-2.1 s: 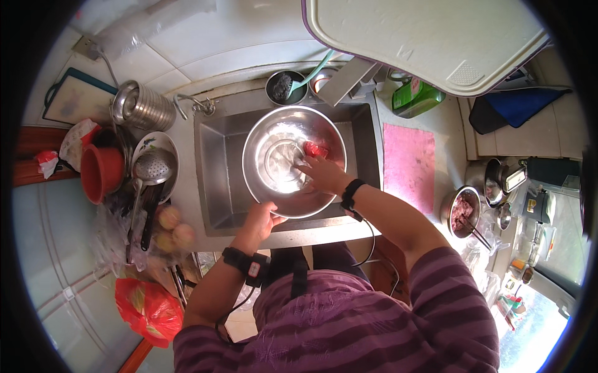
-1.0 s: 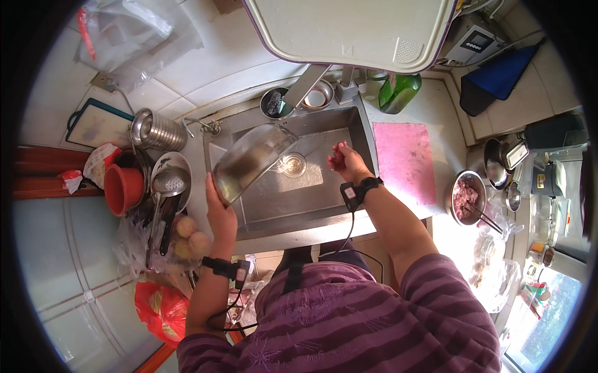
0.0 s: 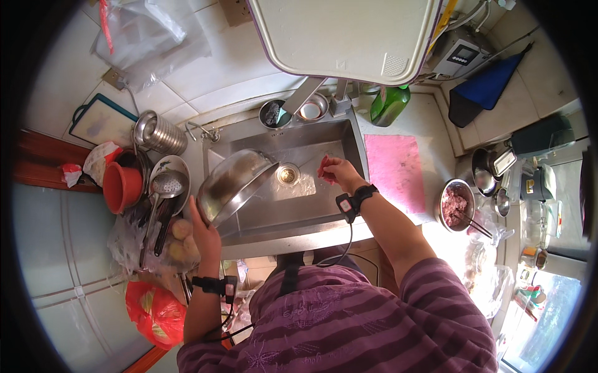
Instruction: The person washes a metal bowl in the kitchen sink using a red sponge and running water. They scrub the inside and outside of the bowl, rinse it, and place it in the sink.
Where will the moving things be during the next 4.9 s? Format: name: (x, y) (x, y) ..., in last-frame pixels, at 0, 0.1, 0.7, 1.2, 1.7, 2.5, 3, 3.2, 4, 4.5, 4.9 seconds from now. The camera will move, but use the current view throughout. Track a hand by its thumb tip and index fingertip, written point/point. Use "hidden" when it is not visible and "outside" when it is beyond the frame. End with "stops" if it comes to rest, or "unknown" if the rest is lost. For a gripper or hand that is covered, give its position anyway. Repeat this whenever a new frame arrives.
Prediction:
large stainless steel bowl: (236, 186) (238, 186) (238, 183) (240, 187) (238, 193) (240, 196) (239, 196) (241, 193) (244, 198) (247, 196) (244, 193)
red sponge: (325, 169) (328, 167) (334, 160) (340, 143) (335, 132) (344, 135) (352, 140) (370, 106) (377, 89) (381, 78) (372, 83)
right hand: (324, 164)/(321, 165) (325, 165)/(323, 164) (336, 148)/(332, 153) (345, 149)/(338, 137) (349, 129)/(339, 123) (353, 138)/(345, 131) (360, 126)/(353, 131) (381, 98)/(371, 95) (398, 69)/(369, 65) (397, 65)/(377, 65) (392, 65)/(373, 69)

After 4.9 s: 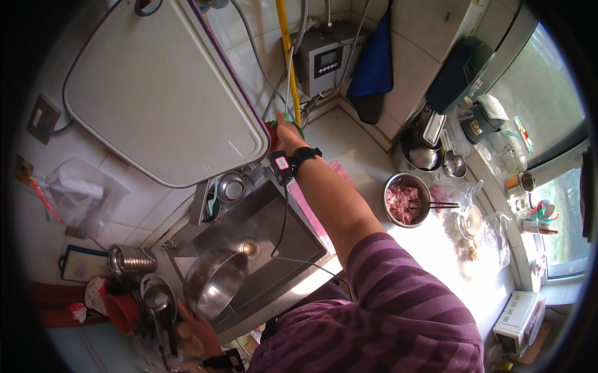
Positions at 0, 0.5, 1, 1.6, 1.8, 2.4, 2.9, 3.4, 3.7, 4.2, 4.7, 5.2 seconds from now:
large stainless steel bowl: (216, 283) (213, 272) (239, 248) (247, 244) (249, 242) (248, 245) (242, 249) (235, 248) (230, 246) (237, 247) (249, 247) (243, 254)
red sponge: (272, 136) (281, 139) (242, 244) (263, 257) (236, 252) (227, 222) (247, 228) (262, 238) (237, 289) (229, 285) (213, 217) (238, 219)
left hand: (197, 315)/(179, 300) (201, 307)/(185, 299) (239, 284)/(243, 282) (246, 284)/(250, 280) (247, 282)/(252, 280) (247, 286)/(251, 283) (240, 291)/(238, 282) (235, 291)/(228, 280) (238, 289)/(240, 285) (243, 292)/(239, 281) (252, 293)/(249, 283) (235, 297)/(236, 285)
right hand: (279, 110)/(266, 124) (270, 118)/(266, 124) (247, 232)/(248, 226) (262, 251)/(264, 253) (243, 256)/(244, 258) (225, 222)/(225, 225) (248, 229)/(251, 230) (264, 244)/(265, 239) (241, 293)/(242, 295) (230, 292)/(234, 291) (213, 205)/(214, 211) (245, 225)/(239, 221)

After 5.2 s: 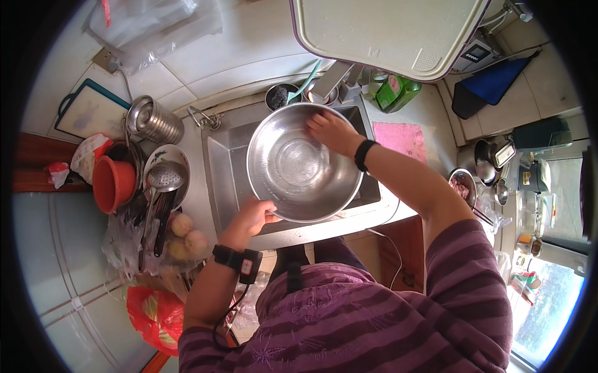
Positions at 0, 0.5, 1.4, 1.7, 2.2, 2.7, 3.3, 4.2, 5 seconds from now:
large stainless steel bowl: (306, 162) (302, 163) (287, 150) (287, 143) (289, 143) (304, 157) (299, 157) (305, 163) (299, 170)
red sponge: (314, 125) (318, 116) (321, 150) (294, 182) (293, 182) (279, 133) (280, 180) (273, 119) (296, 131)
left hand: (274, 206)/(278, 194) (277, 210)/(279, 197) (275, 200)/(260, 180) (278, 196)/(260, 176) (275, 188)/(264, 174) (283, 202)/(282, 189) (277, 202)/(276, 189) (284, 209)/(286, 200) (267, 202)/(272, 197)
right hand: (319, 135)/(313, 128) (322, 120)/(319, 110) (326, 152)/(322, 143) (300, 181)/(298, 177) (293, 187)/(294, 185) (287, 150)/(279, 147) (284, 172)/(279, 172) (274, 107)/(273, 109) (305, 145)/(293, 135)

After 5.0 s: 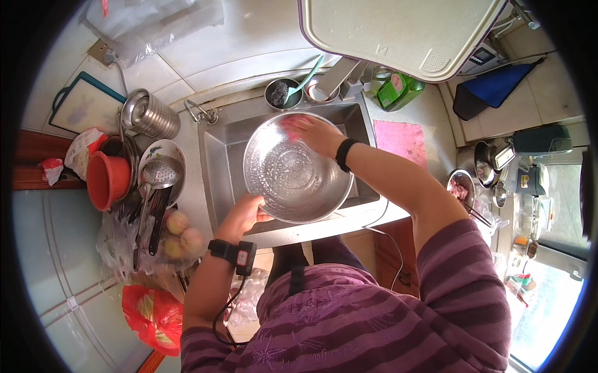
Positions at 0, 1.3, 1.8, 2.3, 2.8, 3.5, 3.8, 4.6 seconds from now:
large stainless steel bowl: (298, 168) (278, 158) (281, 161) (277, 160) (278, 161) (279, 162) stops
red sponge: (295, 128) (307, 169) stops
left hand: (264, 200)/(269, 195) (271, 202)/(274, 195) (276, 205)/(277, 198) stops
right hand: (304, 142)/(292, 131) (357, 92)/(359, 98) (364, 66)/(366, 70) (363, 67)/(366, 70) (363, 67)/(367, 69) (363, 68)/(368, 70) (365, 68)/(369, 70) (314, 125)/(311, 124)

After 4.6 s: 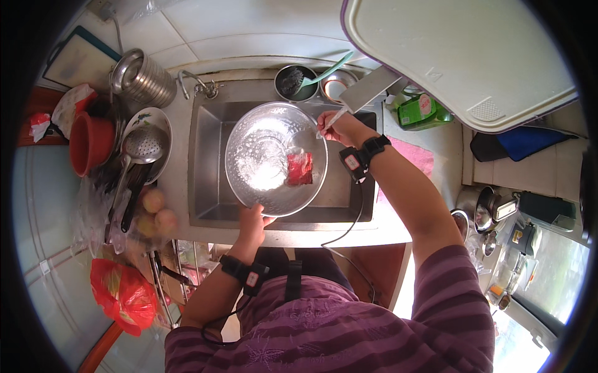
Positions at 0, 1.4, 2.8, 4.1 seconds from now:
large stainless steel bowl: (277, 159) (306, 180) (318, 145) (310, 164)
red sponge: (299, 168) (317, 136) (360, 168) (307, 147)
left hand: (262, 205)/(252, 192) (274, 213)/(278, 207) (293, 144)/(300, 142) (298, 161)/(301, 157)
right hand: (324, 125)/(321, 124) (322, 134)/(325, 129) (361, 167)/(362, 165) (309, 156)/(300, 142)

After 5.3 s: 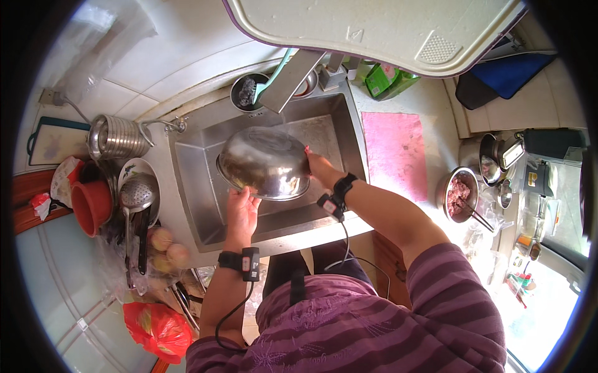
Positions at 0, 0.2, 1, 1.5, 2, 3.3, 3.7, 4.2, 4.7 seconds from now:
large stainless steel bowl: (264, 163) (263, 164) (277, 177) (278, 164) (283, 160) (298, 167) (292, 168) (294, 164) (285, 162)
red sponge: (307, 153) (289, 166) (316, 155) hidden hidden (290, 131) (311, 160) (306, 190) (300, 180)
left hand: (246, 187)/(246, 182) (259, 182)/(259, 180) (251, 209)/(253, 197) (282, 191)/(282, 183) (293, 190)/(285, 174) (272, 203)/(274, 197) (271, 204)/(274, 200) (271, 204)/(268, 191) (265, 206)/(246, 185)
right hand: (303, 151)/(300, 156) (291, 165)/(294, 150) (307, 136)/(300, 150) (297, 153)/(293, 175) (327, 157)/(332, 159) (290, 133)/(288, 129) (316, 168)/(311, 160) (310, 191)/(305, 193) (302, 183)/(300, 179)

